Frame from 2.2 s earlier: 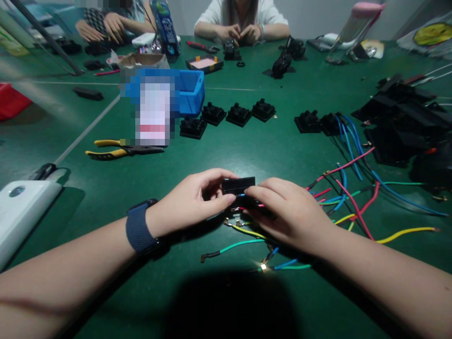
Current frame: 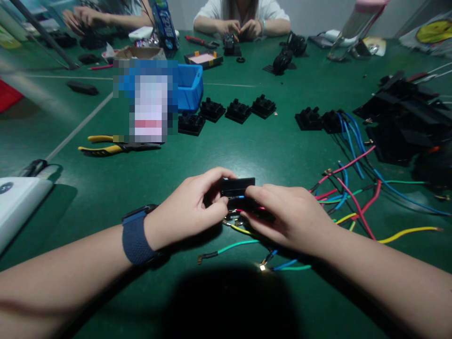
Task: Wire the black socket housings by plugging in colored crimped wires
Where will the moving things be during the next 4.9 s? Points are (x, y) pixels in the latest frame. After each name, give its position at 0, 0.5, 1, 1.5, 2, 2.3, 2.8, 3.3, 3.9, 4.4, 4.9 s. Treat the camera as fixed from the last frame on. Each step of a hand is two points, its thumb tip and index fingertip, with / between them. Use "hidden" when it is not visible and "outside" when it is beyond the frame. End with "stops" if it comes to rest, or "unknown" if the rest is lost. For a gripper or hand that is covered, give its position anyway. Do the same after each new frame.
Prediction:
left hand: (229, 200)/(238, 181) (230, 199)/(239, 181) (230, 197)/(239, 180) (235, 195)/(240, 181) (235, 194)/(239, 181) (236, 195)/(240, 180) (234, 192)/(239, 181) (233, 192)/(238, 182) (233, 191)/(237, 180) (229, 194)/(237, 181) (227, 195)/(236, 181)
right hand: (248, 215)/(246, 203) (250, 214)/(245, 202) (248, 214)/(247, 201) (248, 212)/(247, 194) (249, 210)/(252, 190) (250, 211)/(251, 192) (258, 210)/(249, 190) (257, 210)/(249, 190) (257, 209)/(247, 189) stops

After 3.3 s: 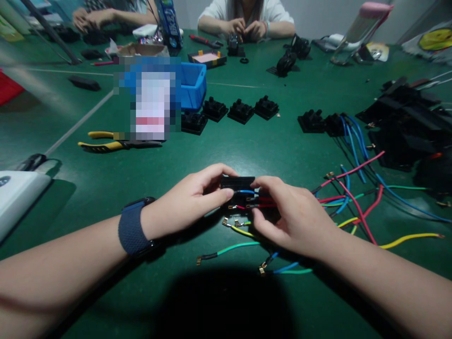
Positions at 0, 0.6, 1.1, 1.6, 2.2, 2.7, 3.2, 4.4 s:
left hand: (235, 192)/(240, 182) (235, 192)/(238, 180) (231, 195)/(239, 181) (228, 195)/(237, 181) (231, 192)/(239, 181) (227, 188)/(229, 180) (227, 189)/(224, 186) (228, 196)/(234, 195)
right hand: (258, 212)/(251, 191) (258, 211)/(249, 190) (257, 211)/(249, 192) (257, 212)/(246, 192) (257, 210)/(246, 192) (256, 202)/(248, 185) stops

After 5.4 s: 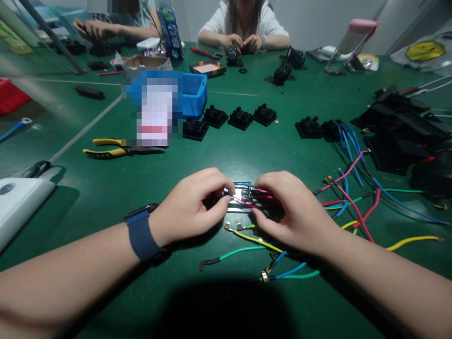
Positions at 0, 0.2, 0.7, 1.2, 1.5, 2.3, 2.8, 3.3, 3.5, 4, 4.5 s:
left hand: (228, 198)/(234, 198) (226, 197)/(232, 197) (227, 196)/(231, 197) (226, 194)/(231, 195) (226, 193)/(232, 196) (227, 195)/(233, 199) (226, 195)/(235, 200) (226, 195)/(235, 199) (227, 194)/(227, 192) (227, 194)/(214, 199) (230, 205)/(218, 214)
right hand: (259, 210)/(254, 192) (260, 211)/(257, 204) (260, 212)/(253, 207) stops

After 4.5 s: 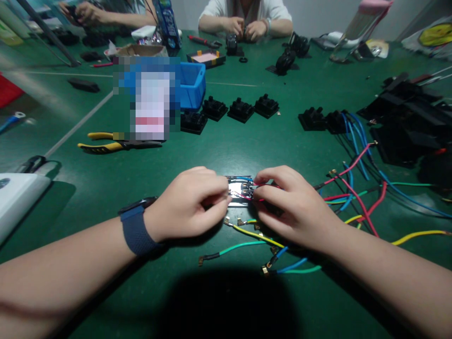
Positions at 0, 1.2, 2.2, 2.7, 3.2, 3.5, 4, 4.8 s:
black socket housing with red and blue wires: (239, 190) (236, 190) (232, 192) (232, 194) (236, 197) (233, 198) (223, 188) (267, 122)
green-yellow crimped wire: (261, 237) (254, 217) (279, 166) (270, 168) (260, 177) stops
left hand: (229, 200)/(216, 208) (235, 211)/(229, 207) (240, 204)/(234, 179) (241, 205)/(235, 184) (240, 203)/(228, 185) (237, 201)/(224, 192) (229, 184)/(219, 173) (212, 162)/(214, 154)
right hand: (259, 206)/(253, 201) (255, 213)/(251, 202) (283, 181)/(278, 179) (276, 177)/(267, 164) (260, 205)/(243, 186) (259, 205)/(241, 188) (283, 193)/(261, 179) (296, 158)/(290, 147)

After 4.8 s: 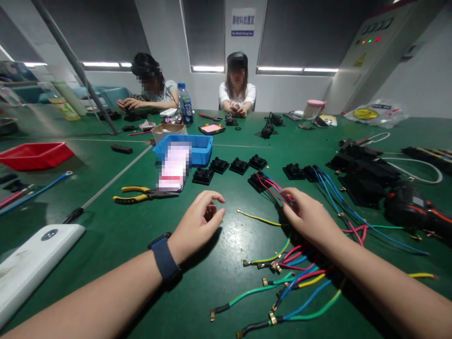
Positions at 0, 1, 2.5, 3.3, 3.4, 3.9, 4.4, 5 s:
black socket housing with red and blue wires: (260, 182) (284, 166) (273, 174) stops
black socket housing: (293, 172) hidden (297, 164) (250, 204) (243, 213) (242, 225) (244, 220) (242, 219)
green-yellow crimped wire: (265, 220) (265, 220) (265, 220) (265, 220) (265, 220) (258, 239) (265, 242) (262, 233)
left hand: (223, 211)/(224, 204) (224, 218)/(229, 216) (225, 217)/(229, 216) (226, 218)/(230, 215) (229, 223)/(233, 215) (231, 226)/(241, 214) (234, 227)/(239, 213) (235, 225)/(236, 210)
right hand: (285, 204)/(279, 196) (297, 170)/(300, 166) (303, 170)/(304, 168) (266, 210)/(255, 202) (260, 225)/(251, 212) (274, 237)/(270, 235) (270, 242)/(268, 241) (268, 234)/(263, 237)

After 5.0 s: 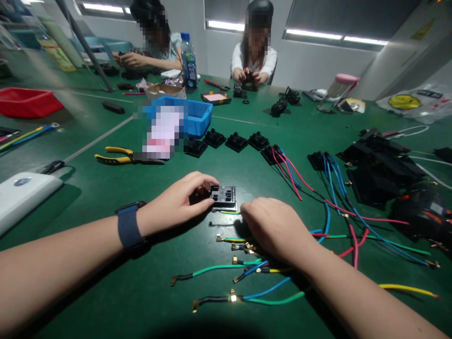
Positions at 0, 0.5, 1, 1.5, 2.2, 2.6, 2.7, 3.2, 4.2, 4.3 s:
black socket housing: (223, 197) (226, 203) (227, 206) (226, 207) (226, 212) stops
left hand: (214, 201)/(220, 186) (216, 208)/(222, 193) (215, 208)/(221, 194) (214, 207)/(219, 204) (215, 217)/(220, 213) (215, 218)/(217, 217) (214, 218)/(218, 217) (212, 217)/(217, 219) stops
right hand: (248, 216)/(243, 218) (252, 215)/(244, 210) (252, 217)/(246, 212) (252, 218)/(245, 212) (249, 225)/(241, 218) stops

